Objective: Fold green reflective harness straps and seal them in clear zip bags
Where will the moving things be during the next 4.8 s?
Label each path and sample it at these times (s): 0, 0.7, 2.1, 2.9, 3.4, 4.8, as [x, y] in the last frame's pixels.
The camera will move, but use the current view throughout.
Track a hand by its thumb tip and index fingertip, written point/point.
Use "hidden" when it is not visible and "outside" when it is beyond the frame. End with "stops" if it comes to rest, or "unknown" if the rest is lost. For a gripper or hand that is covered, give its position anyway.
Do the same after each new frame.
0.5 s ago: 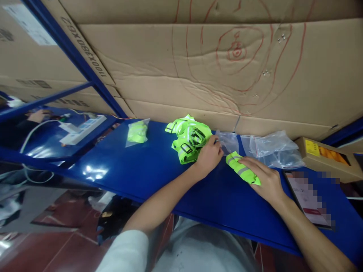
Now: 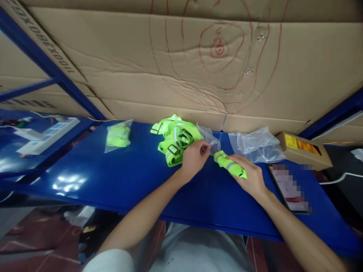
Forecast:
folded green reflective harness: [230, 165] [236, 169] [228, 165] [216, 187] [218, 183] [244, 155]
clear zip bag: [209, 138] [214, 140] [211, 143] [200, 149] [201, 148] [222, 140]
left hand: [209, 148]/[209, 150] [208, 153]/[210, 154] [215, 160]/[218, 161] [268, 180]/[284, 171] [266, 163]/[280, 161] [226, 155]/[227, 157]
right hand: [232, 169]/[227, 159] [231, 173]/[231, 163] [236, 171]/[225, 154] [217, 180]/[211, 179] [221, 181]/[213, 177] [246, 156]/[239, 148]

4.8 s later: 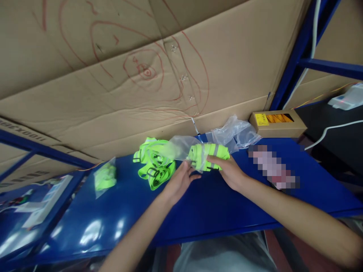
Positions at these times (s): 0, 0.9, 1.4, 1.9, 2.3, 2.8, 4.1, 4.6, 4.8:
folded green reflective harness: [208, 156] [202, 160] [195, 162] [186, 159] [187, 160] [191, 163] [198, 168] [182, 188] [184, 190]
clear zip bag: [186, 149] [178, 154] [180, 154] [176, 156] [177, 157] [192, 162] [196, 164] [182, 185] [184, 187]
left hand: [190, 163]/[200, 162] [203, 168]/[200, 157] [202, 169]/[204, 159] [189, 162]/[193, 156] [195, 165]/[199, 161] [203, 171]/[210, 169] [182, 170]/[179, 150] [179, 168]/[181, 165] [181, 165]/[185, 166]
right hand: [206, 158]/[205, 150] [201, 159]/[203, 152] [201, 159]/[200, 153] [199, 163]/[203, 154] [201, 164]/[206, 158] [205, 163]/[210, 149] [203, 161]/[209, 166] [198, 166]/[205, 169] [199, 165]/[205, 169]

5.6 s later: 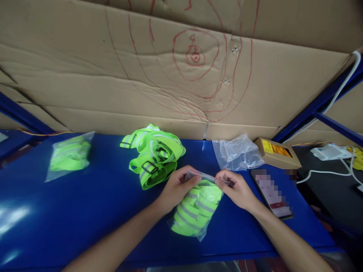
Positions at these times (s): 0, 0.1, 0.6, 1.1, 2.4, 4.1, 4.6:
folded green reflective harness: [197, 208] [197, 208] [199, 217] [202, 216] [198, 212] [116, 135] [91, 145]
clear zip bag: [197, 204] [197, 205] [199, 213] [201, 213] [197, 207] [115, 131] [91, 142]
left hand: [203, 178]/[199, 180] [203, 178]/[199, 181] [207, 184]/[202, 187] [205, 180]/[203, 188] [203, 179]/[196, 188] [104, 137]/[98, 127] unknown
right hand: [215, 180]/[217, 184] [215, 181]/[217, 185] [213, 184]/[215, 189] [212, 183]/[214, 188] [211, 186]/[212, 190] [216, 192]/[210, 178] [207, 196]/[201, 189]

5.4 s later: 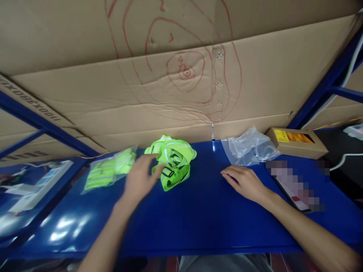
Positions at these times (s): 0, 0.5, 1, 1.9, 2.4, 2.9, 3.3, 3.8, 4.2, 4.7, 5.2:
green reflective harness with black buckle: hidden [171, 163] [169, 170] [150, 170] [131, 177] [166, 181] [191, 184] [195, 175] [190, 178] [201, 176] [191, 166]
bundled green reflective harness: [176, 166] [196, 161] [192, 151] stops
left hand: [165, 166]/[160, 158] [177, 167]/[175, 158] [168, 165]/[168, 163] [134, 164]/[133, 153] [113, 160]/[116, 157] unknown
right hand: [226, 176]/[221, 176] [220, 189]/[218, 191] [220, 189]/[217, 191] [220, 193]/[214, 189] [213, 194]/[208, 185] [195, 188]/[191, 180] [215, 184]/[212, 174] [233, 160]/[229, 152] [226, 172]/[222, 161] [243, 160]/[239, 149] [269, 153]/[264, 141]

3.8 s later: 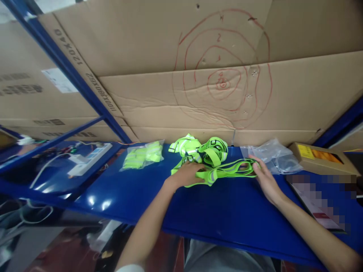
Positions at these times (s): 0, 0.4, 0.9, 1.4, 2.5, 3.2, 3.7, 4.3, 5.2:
green reflective harness with black buckle: [216, 172] [211, 173] [222, 173] [219, 160] [218, 193] [224, 204] [230, 214] [227, 214] [206, 167]
left hand: [205, 182]/[207, 172] [198, 166]/[200, 164] [188, 161]/[191, 159] [142, 147]/[141, 148] [206, 178]/[206, 182] [213, 188]/[223, 178] [226, 197]/[228, 183] [222, 190]/[226, 179] unknown
right hand: [254, 163]/[249, 157] [246, 173]/[242, 164] [265, 165]/[261, 154] [292, 162]/[287, 150] [248, 192]/[245, 199] [234, 192]/[227, 179] [236, 183]/[236, 187] [234, 184]/[233, 187] [337, 148]/[322, 148]

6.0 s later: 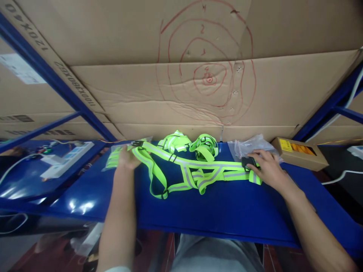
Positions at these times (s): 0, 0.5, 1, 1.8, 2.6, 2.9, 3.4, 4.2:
green reflective harness with black buckle: [194, 172] [196, 173] [180, 169] [191, 170] [186, 172] [183, 168] [197, 184] [193, 179]
left hand: [134, 137]/[144, 142] [148, 142]/[142, 141] [97, 129]/[90, 136] [158, 141]/[152, 141] [130, 139]/[125, 145] [35, 140]/[45, 143] [112, 129]/[105, 136] [194, 195]/[196, 181]
right hand: [248, 163]/[246, 157] [246, 165]/[249, 155] [240, 178]/[237, 164] [260, 156]/[255, 149] [256, 188]/[249, 182] unknown

